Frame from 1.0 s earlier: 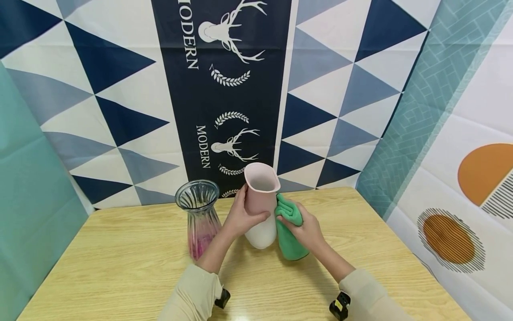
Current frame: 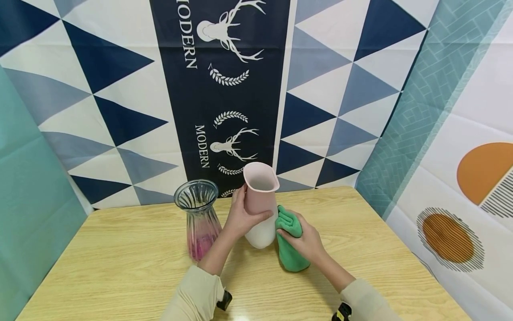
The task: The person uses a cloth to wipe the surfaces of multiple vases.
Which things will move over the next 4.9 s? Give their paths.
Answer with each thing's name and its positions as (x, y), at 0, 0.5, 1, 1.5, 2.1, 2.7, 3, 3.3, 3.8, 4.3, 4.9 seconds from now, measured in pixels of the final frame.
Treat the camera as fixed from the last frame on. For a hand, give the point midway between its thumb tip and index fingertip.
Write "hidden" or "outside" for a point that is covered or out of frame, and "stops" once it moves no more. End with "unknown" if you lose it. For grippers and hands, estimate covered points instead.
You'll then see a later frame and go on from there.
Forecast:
green cloth: (292, 239) (293, 231) (289, 214) (288, 215) (289, 220) (292, 228) (293, 233) (295, 239) (296, 237) (294, 217) (291, 212)
right hand: (290, 220) (294, 212) (291, 197) (288, 196) (288, 202) (291, 210) (292, 216) (293, 221) (294, 218) (295, 198) (291, 193)

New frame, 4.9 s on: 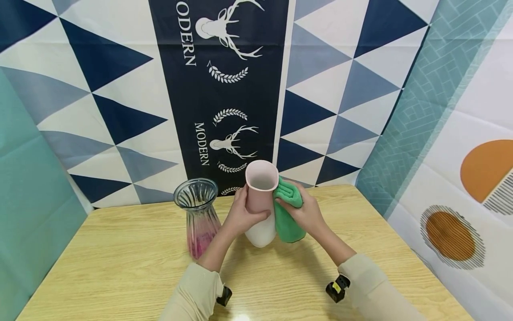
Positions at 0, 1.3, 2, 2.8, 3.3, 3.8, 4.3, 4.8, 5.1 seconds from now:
green cloth: (289, 210) (291, 228) (294, 237) (291, 216) (287, 210) (287, 211) (289, 218) (290, 227) (291, 233)
right hand: (289, 192) (290, 210) (291, 218) (293, 198) (289, 189) (288, 191) (287, 199) (289, 208) (290, 214)

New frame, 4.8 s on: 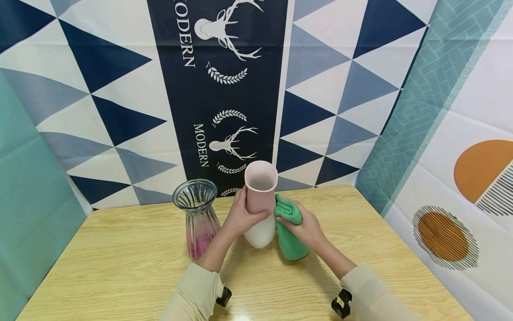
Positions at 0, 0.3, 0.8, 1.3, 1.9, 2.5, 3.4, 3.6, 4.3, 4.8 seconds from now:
green cloth: (291, 228) (292, 235) (293, 235) (292, 238) (296, 226) (293, 208) (290, 212) (290, 215) (292, 224) (293, 232)
right hand: (289, 209) (290, 215) (290, 217) (290, 220) (296, 206) (294, 188) (289, 191) (288, 194) (290, 206) (291, 214)

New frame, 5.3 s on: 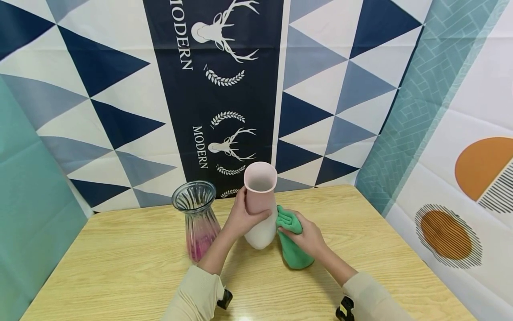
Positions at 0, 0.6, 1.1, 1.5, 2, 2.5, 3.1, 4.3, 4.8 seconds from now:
green cloth: (293, 237) (294, 235) (295, 219) (293, 212) (290, 206) (289, 208) (291, 218) (294, 236) (296, 223)
right hand: (290, 219) (291, 216) (295, 200) (293, 193) (290, 186) (288, 188) (288, 198) (290, 217) (295, 204)

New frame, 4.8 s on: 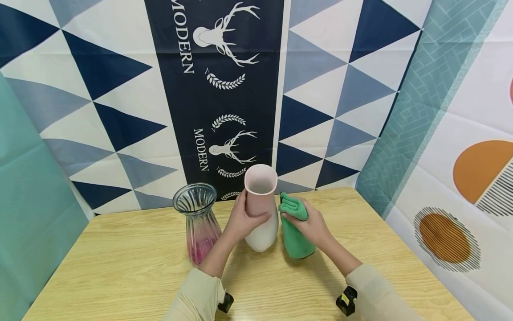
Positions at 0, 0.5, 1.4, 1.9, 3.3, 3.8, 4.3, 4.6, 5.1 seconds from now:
green cloth: (296, 226) (293, 218) (290, 214) (291, 218) (294, 238) (295, 239) (294, 230) (292, 219) (290, 215)
right hand: (295, 206) (293, 198) (289, 193) (289, 198) (291, 220) (291, 220) (294, 210) (293, 199) (290, 194)

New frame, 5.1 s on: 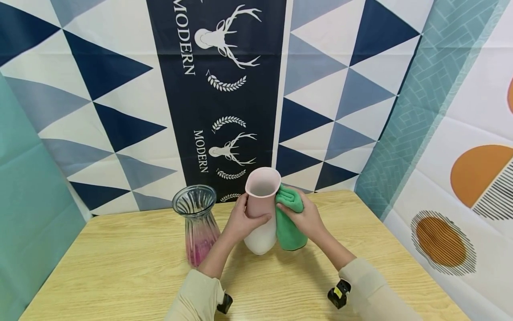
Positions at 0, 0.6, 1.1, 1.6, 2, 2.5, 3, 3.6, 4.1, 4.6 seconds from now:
green cloth: (290, 218) (292, 222) (293, 228) (295, 236) (296, 240) (297, 240) (296, 223) (294, 218) (294, 220) (295, 225)
right hand: (290, 196) (290, 202) (290, 209) (292, 217) (291, 221) (292, 219) (294, 203) (292, 196) (292, 199) (292, 204)

